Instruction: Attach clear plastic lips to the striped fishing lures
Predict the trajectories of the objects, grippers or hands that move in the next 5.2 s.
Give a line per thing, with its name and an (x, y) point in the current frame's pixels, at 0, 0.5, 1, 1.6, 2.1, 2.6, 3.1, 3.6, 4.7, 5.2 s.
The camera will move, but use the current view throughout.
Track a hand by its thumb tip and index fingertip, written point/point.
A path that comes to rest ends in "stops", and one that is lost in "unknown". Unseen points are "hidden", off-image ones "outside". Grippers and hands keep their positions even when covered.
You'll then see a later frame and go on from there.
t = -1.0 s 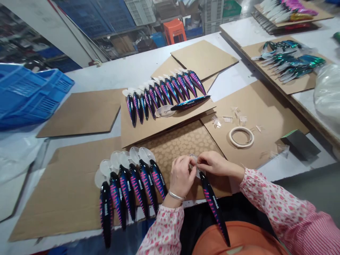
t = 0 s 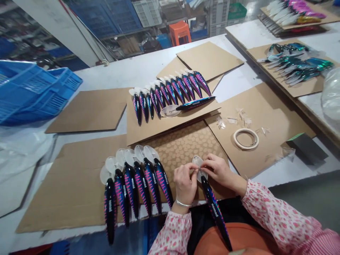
pink-striped dark fishing lure: (212, 203) (213, 203) (213, 202) (209, 204) (194, 209) (190, 213) (192, 216) (194, 222) (194, 210) (201, 209)
small strip of masking tape: (200, 169) (198, 164) (197, 166) (197, 174) (180, 184) (173, 189) (173, 193) (173, 199) (180, 180) (197, 181)
left hand: (195, 169)/(196, 170) (195, 169)/(196, 161) (195, 169)/(193, 161) (193, 177)/(192, 182) (175, 190)/(176, 202) (168, 196)/(164, 204) (159, 186)/(150, 176) (163, 182)/(167, 176) (201, 227)/(197, 192) (206, 216)/(199, 198)
right hand: (202, 168)/(202, 170) (202, 167)/(202, 170) (202, 166)/(203, 169) (214, 221)/(205, 190) (203, 225)/(190, 197) (200, 231)/(187, 205) (202, 234)/(187, 207) (205, 239)/(187, 212) (201, 223)/(190, 197) (197, 175)/(200, 170)

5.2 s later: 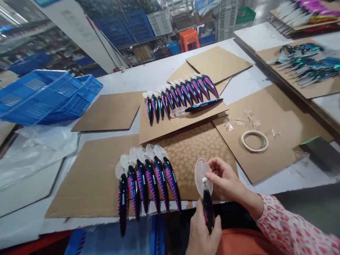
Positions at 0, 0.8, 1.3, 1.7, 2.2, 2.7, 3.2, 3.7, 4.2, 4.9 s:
pink-striped dark fishing lure: (208, 209) (192, 183) (176, 172) (179, 179) stops
pink-striped dark fishing lure: (202, 106) (202, 106) (199, 106) (204, 167) (213, 209) (220, 208) (225, 212) (226, 210) (223, 206) (212, 181)
left hand: (213, 216)/(206, 197) (192, 185)/(185, 175) (178, 174)/(168, 164) (198, 182)/(191, 166) (213, 196)/(213, 192) (223, 201)/(222, 195) (227, 207)/(227, 201) (226, 206)/(222, 192) (224, 204)/(224, 200) (210, 171)/(204, 170)
right hand: (204, 173)/(207, 169) (207, 161)/(208, 162) (202, 106)/(198, 103) (208, 173)/(208, 169) (224, 193)/(227, 201) (216, 181)/(218, 178) (226, 164)/(224, 167) (220, 183)/(220, 184) (221, 173)/(226, 178) (258, 146)/(256, 143)

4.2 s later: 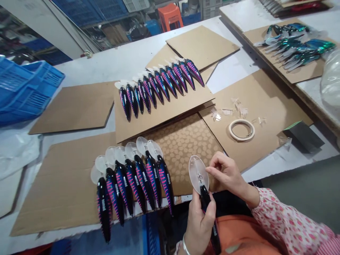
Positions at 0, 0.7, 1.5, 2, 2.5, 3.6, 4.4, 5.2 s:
pink-striped dark fishing lure: (207, 205) (197, 178) (198, 183) (198, 183) (198, 183) (199, 202) (198, 202) (196, 203)
roll of white masking tape: (242, 130) (240, 128) (217, 162) (220, 162) (233, 132) (240, 130) stops
small strip of masking tape: hidden hidden hidden (211, 179) (197, 167) (193, 165) (192, 165) (191, 162)
left hand: (211, 198)/(211, 193) (196, 166)/(191, 165) (206, 176)/(205, 167) (204, 182)/(201, 178) (190, 175)/(189, 172) (191, 169)/(192, 167) (187, 165)/(189, 162) (187, 166)/(188, 162)
right hand: (206, 168)/(212, 172) (244, 136)/(242, 133) (216, 177)/(217, 177) (219, 172)/(216, 173) (238, 139)/(234, 138) (194, 163)/(196, 165) stops

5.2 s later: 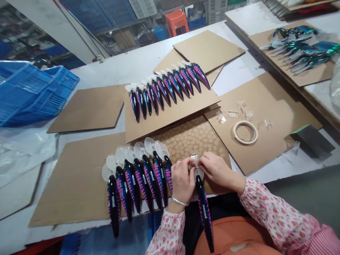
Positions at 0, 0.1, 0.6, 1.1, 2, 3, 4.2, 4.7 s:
pink-striped dark fishing lure: (203, 203) (203, 203) (203, 203) (203, 204) (202, 205) (178, 188) (156, 166) (160, 169)
pink-striped dark fishing lure: (135, 105) (135, 105) (135, 105) (135, 105) (135, 105) (135, 105) (124, 104) (142, 125)
left hand: (193, 167)/(194, 163) (192, 167)/(195, 164) (193, 168)/(194, 168) (194, 169)/(196, 171) (192, 171)/(193, 168) (189, 180)/(183, 166) (187, 170)/(175, 159) (186, 170)/(175, 159)
right hand: (200, 165)/(201, 167) (200, 164)/(200, 166) (201, 165)/(200, 167) (199, 167)/(199, 170) (198, 169)/(198, 171) (191, 184)/(182, 166) (135, 118)/(138, 119) (167, 142)/(165, 141)

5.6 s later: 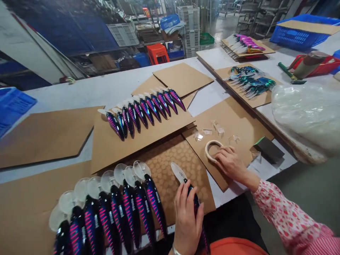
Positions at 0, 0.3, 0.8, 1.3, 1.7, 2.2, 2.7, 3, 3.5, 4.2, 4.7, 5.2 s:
pink-striped dark fishing lure: (195, 202) (192, 210) (192, 210) (192, 210) (192, 210) (193, 217) (194, 219) stops
roll of white masking tape: (215, 151) (202, 176) (208, 172) (217, 149) (220, 147) stops
small strip of masking tape: hidden hidden (196, 191) (182, 185) (186, 181) (190, 192) (185, 186) (184, 184) (183, 184) (180, 180) (180, 180) (180, 184)
left hand: (197, 201)/(197, 187) (193, 190)/(191, 179) (187, 196)/(189, 199) (176, 188)/(177, 188) (182, 179)/(181, 179) (183, 193)/(183, 191) (181, 184)/(182, 183) (180, 184)/(181, 177) (177, 186)/(179, 185) (174, 187)/(177, 179) (176, 185)/(178, 178) (176, 186)/(176, 176)
right hand: (216, 160)/(216, 161) (203, 193)/(204, 192) (203, 185)/(201, 185) (219, 155)/(215, 154) (203, 169)/(200, 168) (185, 181)/(188, 183) (184, 184)/(188, 184) (185, 183)/(187, 184) (184, 182)/(185, 183) stops

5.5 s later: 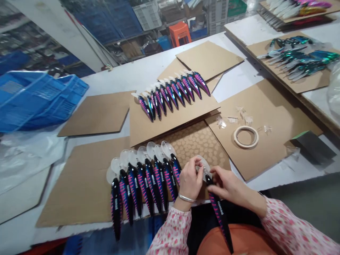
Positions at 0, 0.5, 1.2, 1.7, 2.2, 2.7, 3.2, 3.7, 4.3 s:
pink-striped dark fishing lure: (216, 203) (138, 210) (103, 205) (110, 199) stops
pink-striped dark fishing lure: (145, 108) (145, 108) (140, 107) (204, 158) (215, 175) (218, 180) (218, 180) (218, 180) (221, 196)
roll of white masking tape: (246, 137) (246, 137) (246, 137) (246, 137) (245, 135) (232, 162) (235, 159) (241, 141) (250, 136)
small strip of masking tape: hidden hidden hidden hidden hidden hidden (224, 174) (222, 166) (212, 167)
left hand: (203, 166)/(203, 160) (153, 206)/(137, 188) (107, 202)/(105, 195) (174, 188)/(169, 171) (219, 179)/(223, 170) (222, 174)/(223, 166) (217, 178)/(217, 174) (212, 171)/(215, 170) (207, 167)/(207, 167)
right hand: (211, 186)/(209, 177) (179, 181)/(170, 173) (144, 120)/(147, 121) (219, 181)/(214, 182) (245, 146)/(245, 142) (233, 177)/(232, 176) (232, 169)/(227, 169) (247, 143)/(242, 144) (213, 164)/(213, 161)

